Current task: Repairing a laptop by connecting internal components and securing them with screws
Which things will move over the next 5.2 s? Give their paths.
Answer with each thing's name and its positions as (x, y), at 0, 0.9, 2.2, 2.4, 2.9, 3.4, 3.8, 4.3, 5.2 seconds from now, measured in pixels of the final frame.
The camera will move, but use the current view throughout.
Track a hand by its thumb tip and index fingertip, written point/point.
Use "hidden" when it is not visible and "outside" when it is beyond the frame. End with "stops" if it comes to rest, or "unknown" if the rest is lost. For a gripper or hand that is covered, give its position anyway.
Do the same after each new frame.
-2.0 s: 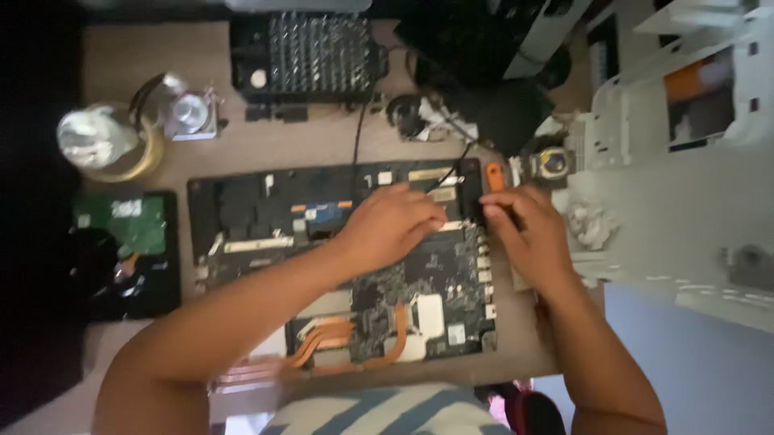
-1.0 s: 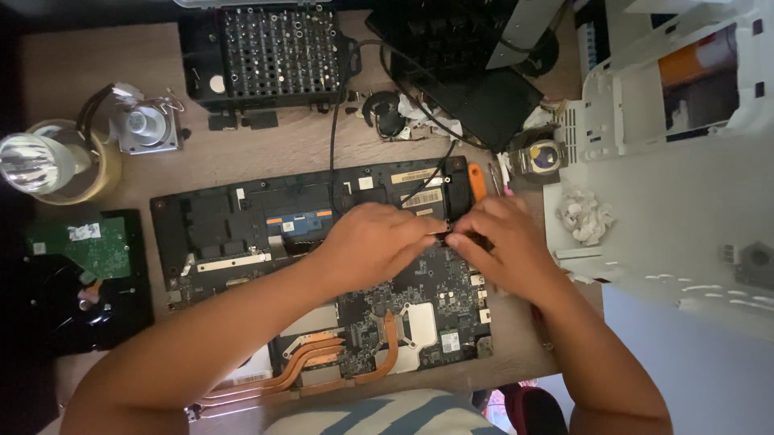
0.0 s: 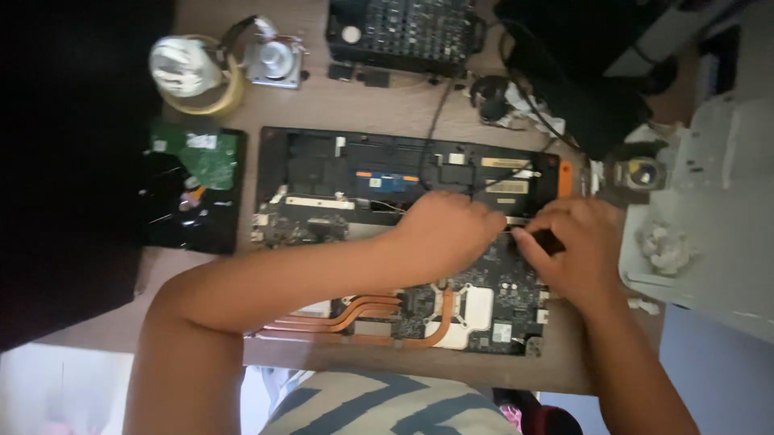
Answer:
black laptop speaker module with red grommets and wire: (273, 161) (273, 161) (309, 123) (305, 108) (387, 227) (415, 199) (424, 200) (421, 205) (433, 219)
left hand: (483, 234)/(481, 231) (266, 165)/(275, 145) (266, 170)/(266, 151) (267, 170)/(266, 145) (400, 245)/(420, 218) (423, 224)/(424, 179) (415, 213)/(431, 182) (398, 201)/(436, 179) (424, 236)/(438, 194)
right hand: (514, 230)/(527, 231) (295, 211)/(301, 198) (354, 129)/(351, 149) (339, 132)/(335, 152) (459, 192)/(447, 193) (475, 189)/(466, 187) (470, 194)/(463, 196) (481, 192)/(472, 193) (473, 198)/(467, 192)

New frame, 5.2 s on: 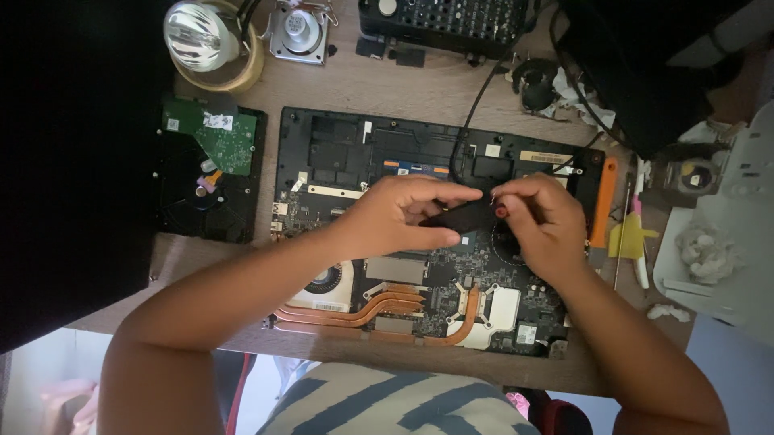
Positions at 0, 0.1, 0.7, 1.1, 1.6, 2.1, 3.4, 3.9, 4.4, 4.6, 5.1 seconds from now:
black laptop speaker module with red grommets and wire: (464, 216) (461, 214) (455, 213) (452, 212) (454, 199) (452, 206) (446, 190) (456, 200) (457, 204) (454, 191) (454, 194)
left hand: (456, 236)/(474, 191) (453, 233)/(472, 194) (447, 220)/(462, 200) (443, 218)/(460, 198) (447, 204)/(458, 177) (442, 213)/(459, 184) (441, 198)/(452, 167) (448, 205)/(452, 181) (456, 222)/(464, 185) (454, 208)/(458, 169) (453, 214)/(456, 175)
right hand: (509, 195)/(502, 188) (521, 213)/(499, 190) (477, 229)/(493, 231) (460, 239)/(481, 235) (463, 236)/(482, 237) (454, 244)/(477, 240) (482, 212)/(475, 202) (493, 210)/(481, 213) (511, 200)/(494, 202) (505, 199)/(490, 207) (490, 210)/(481, 214)

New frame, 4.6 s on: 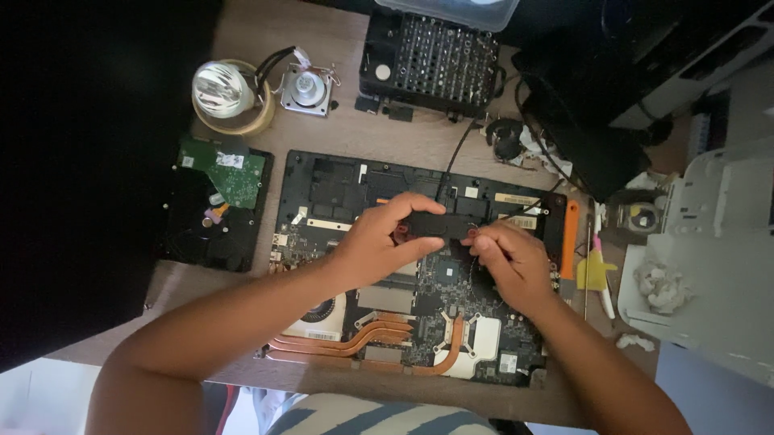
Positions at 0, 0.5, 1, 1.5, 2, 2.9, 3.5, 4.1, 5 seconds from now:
black laptop speaker module with red grommets and wire: (438, 226) (438, 229) (438, 224) (445, 237) (449, 241) (456, 244) (451, 238) (448, 239) (455, 238)
left hand: (438, 240)/(441, 207) (437, 245)/(439, 212) (430, 240)/(433, 210) (439, 235)/(441, 232) (444, 244)/(439, 245) (444, 247)/(441, 254) (440, 240)/(439, 244) (439, 243)/(441, 237) (441, 244)/(443, 239)
right hand: (482, 234)/(469, 241) (470, 244)/(462, 247) (480, 239)/(468, 241) (475, 248)/(473, 232) (481, 242)/(483, 235) (490, 238)/(487, 241) (490, 231)/(486, 223) (473, 242)/(475, 228) (493, 231)/(490, 231)

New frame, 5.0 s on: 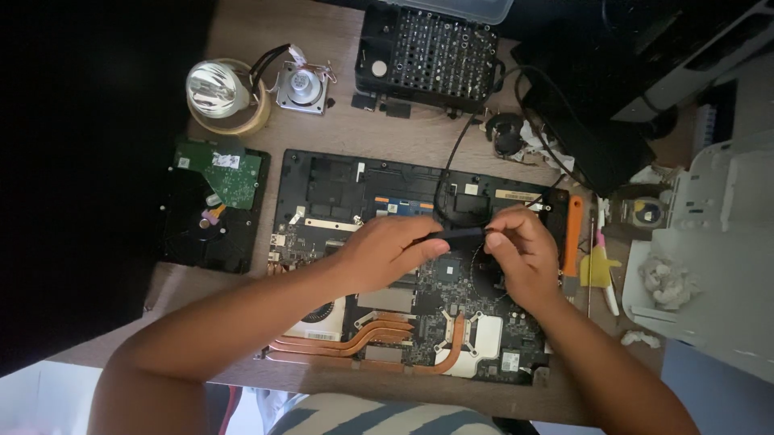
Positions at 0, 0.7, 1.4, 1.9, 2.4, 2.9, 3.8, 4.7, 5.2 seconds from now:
black laptop speaker module with red grommets and wire: (455, 238) (449, 235) (452, 243) (453, 242) (454, 239) (451, 241) (444, 230) (434, 244) (435, 243)
left hand: (441, 245)/(442, 239) (438, 241)/(441, 235) (442, 251)/(444, 240) (441, 246)/(447, 239) (441, 245)/(446, 237) (441, 243)/(446, 236) (434, 236)/(444, 213) (445, 256)/(448, 228) (443, 251)/(445, 228)
right hand: (493, 231)/(490, 231) (482, 232)/(482, 223) (489, 233)/(480, 225) (490, 236)/(483, 223) (488, 237)/(490, 225) (481, 243)/(483, 236) (477, 236)/(480, 225) (473, 239)/(473, 231) (476, 238)/(475, 231)

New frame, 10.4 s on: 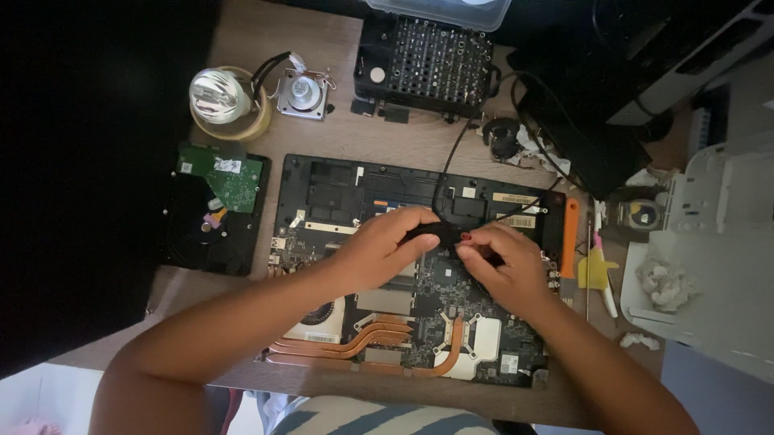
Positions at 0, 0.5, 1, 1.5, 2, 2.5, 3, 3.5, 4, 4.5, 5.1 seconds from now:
left hand: (434, 240)/(435, 219) (442, 255)/(445, 234) (429, 239)/(426, 213) (425, 233)/(422, 211) (424, 233)/(421, 212) (429, 247)/(423, 219) (425, 230)/(420, 206) (426, 229)/(424, 203) (426, 239)/(427, 206) (430, 247)/(430, 219) (432, 244)/(425, 219)
right hand: (460, 245)/(464, 240) (456, 254)/(458, 244) (457, 247)/(456, 241) (460, 251)/(460, 245) (458, 251)/(457, 246) (456, 253)/(452, 250) (478, 239)/(476, 236) (490, 234)/(487, 234) (463, 253)/(463, 240) (452, 255)/(456, 247) (469, 243)/(470, 234)

